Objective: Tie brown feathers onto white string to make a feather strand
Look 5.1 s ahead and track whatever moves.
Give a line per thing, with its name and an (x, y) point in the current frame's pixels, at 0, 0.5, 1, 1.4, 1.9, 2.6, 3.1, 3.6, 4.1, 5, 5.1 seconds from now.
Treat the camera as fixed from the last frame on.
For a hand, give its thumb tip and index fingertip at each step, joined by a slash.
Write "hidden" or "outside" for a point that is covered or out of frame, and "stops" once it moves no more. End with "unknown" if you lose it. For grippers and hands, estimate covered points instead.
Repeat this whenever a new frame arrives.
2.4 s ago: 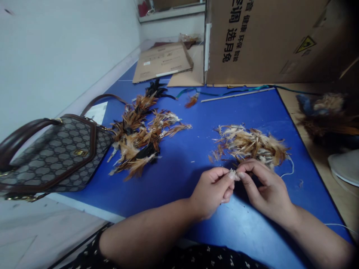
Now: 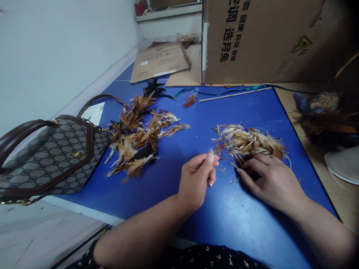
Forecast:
small bunch of brown feathers: (211, 155) (218, 159) (220, 178) (226, 183) (223, 186) (230, 175) (213, 157) (222, 165) (231, 175) stops
left hand: (213, 155)/(218, 162) (222, 160)/(227, 169) (228, 163)/(232, 173) (237, 172)/(235, 184) (232, 170)/(233, 177) (235, 171)/(233, 186) (216, 154)/(219, 165) (223, 163)/(228, 170) (233, 173)/(231, 187) (234, 172)/(229, 185) (233, 171)/(231, 183)
right hand: (241, 170)/(244, 172) (246, 171)/(249, 173) (235, 183)/(232, 184) (243, 169)/(238, 165) (241, 171)/(240, 172) (237, 174)/(235, 175) (236, 201)/(240, 199) (236, 191)/(236, 195) (240, 182)/(239, 184) (241, 183)/(228, 167) (241, 182)/(230, 163)

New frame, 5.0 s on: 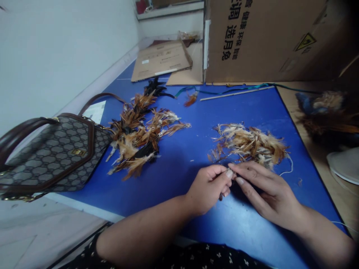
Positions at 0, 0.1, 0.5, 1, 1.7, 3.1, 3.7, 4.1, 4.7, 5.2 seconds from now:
small bunch of brown feathers: (229, 173) (229, 173) (234, 177) (239, 178) (182, 137) (203, 158) (215, 163) (213, 160) (220, 171) (230, 175)
left hand: (235, 171)/(229, 184) (233, 170)/(232, 182) (239, 175)/(246, 184) (245, 181)/(248, 196) (168, 131)/(173, 132) (194, 152)/(198, 151) (211, 149)/(211, 152) (209, 148)/(212, 152) (224, 158)/(224, 162) (233, 166)/(236, 168)
right hand: (241, 182)/(228, 166) (241, 181)/(230, 162) (235, 185)/(223, 181) (244, 182)/(245, 200) (224, 214)/(210, 193) (232, 262)/(208, 223) (304, 161)/(304, 161) (277, 160)/(275, 160) (250, 160)/(249, 163) (241, 170)/(241, 178)

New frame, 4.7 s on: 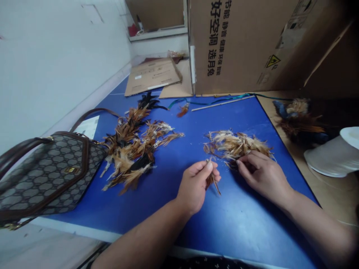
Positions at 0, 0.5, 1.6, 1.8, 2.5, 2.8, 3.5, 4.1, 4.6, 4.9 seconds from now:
small bunch of brown feathers: (212, 176) (222, 178) (223, 190) (225, 188) (223, 189) (224, 187) (221, 188) (202, 174) (221, 186) (220, 182)
left hand: (215, 162)/(216, 166) (223, 169)/(227, 172) (232, 177)/(232, 189) (233, 180)/(232, 193) (230, 181)/(229, 191) (231, 180)/(227, 193) (228, 177)/(231, 183) (203, 157)/(205, 160) (228, 172)/(231, 183) (228, 172)/(226, 179)
right hand: (239, 162)/(239, 166) (231, 173)/(232, 180) (232, 175)/(227, 170) (232, 176)/(230, 177) (235, 175)/(226, 167) (233, 177)/(225, 174) (237, 170)/(236, 175) (242, 166)/(242, 171) (232, 173)/(232, 179) (234, 171)/(235, 177)

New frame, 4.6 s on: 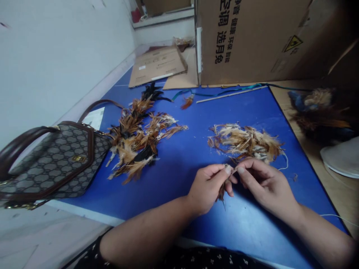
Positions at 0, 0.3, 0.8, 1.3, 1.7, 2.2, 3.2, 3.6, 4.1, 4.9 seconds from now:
small bunch of brown feathers: (225, 182) (224, 178) (227, 174) (226, 173) (225, 172) (225, 171) (224, 172) (225, 169) (228, 172) (229, 172)
left hand: (233, 168)/(236, 179) (233, 168)/(231, 175) (232, 170)/(227, 182) (233, 168)/(232, 176) (233, 168)/(232, 176) (232, 169)/(227, 178) (229, 169)/(228, 176) (228, 166)/(228, 178) (232, 169)/(232, 178) (232, 171)/(229, 182)
right hand: (237, 169)/(237, 175) (240, 166)/(241, 173) (236, 174)/(231, 170) (237, 170)/(237, 173) (239, 168)/(240, 171) (241, 178)/(235, 171) (245, 170)/(245, 170) (234, 171)/(233, 174) (233, 172)/(235, 171) (237, 172)/(234, 169)

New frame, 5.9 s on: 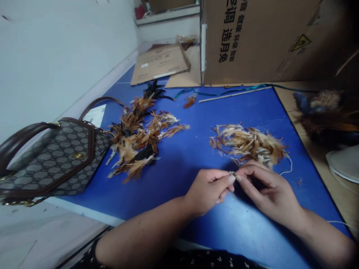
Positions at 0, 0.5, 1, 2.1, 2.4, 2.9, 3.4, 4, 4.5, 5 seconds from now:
small bunch of brown feathers: (232, 177) (230, 176) (226, 171) (218, 172) (216, 172) (212, 167) (216, 172) (228, 173) stops
left hand: (238, 176)/(232, 191) (237, 175)/(230, 187) (232, 168)/(230, 176) (223, 159)/(227, 163) (220, 157)/(223, 165) (211, 151)/(216, 158) (220, 157)/(225, 164) (234, 170)/(230, 184) (238, 173)/(230, 187) (234, 172)/(236, 182)
right hand: (239, 176)/(238, 181) (246, 171)/(240, 170) (252, 148)/(256, 155) (231, 181)/(235, 190) (232, 180)/(234, 186) (234, 176)/(226, 171) (245, 171)/(239, 159) (242, 179)/(231, 166) (240, 183)/(227, 169) (310, 152)/(310, 156)

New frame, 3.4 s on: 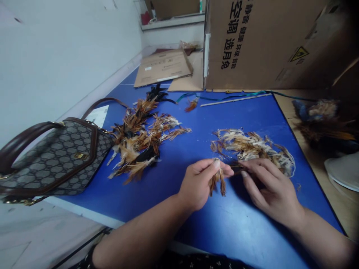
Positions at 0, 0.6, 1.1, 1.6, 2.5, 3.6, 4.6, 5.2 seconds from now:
small bunch of brown feathers: (218, 176) (229, 177) (231, 180) (231, 178) (230, 177) (222, 169) (227, 175) (233, 185)
white string: (293, 171) (293, 171) (293, 171) (293, 171) (307, 219) (263, 195) (235, 183) (242, 190)
left hand: (221, 161)/(226, 168) (236, 175)/(231, 188) (239, 178)/(231, 191) (235, 177)/(236, 186) (234, 176)/(235, 184) (225, 167)/(231, 175) (230, 173)/(229, 182) (236, 185)/(227, 198)
right hand: (246, 175)/(240, 164) (243, 183)/(232, 170) (240, 187)/(229, 173) (309, 159)/(309, 162) (314, 164)/(315, 167) (263, 183)/(260, 181) (240, 184)/(236, 185) (250, 193)/(245, 194)

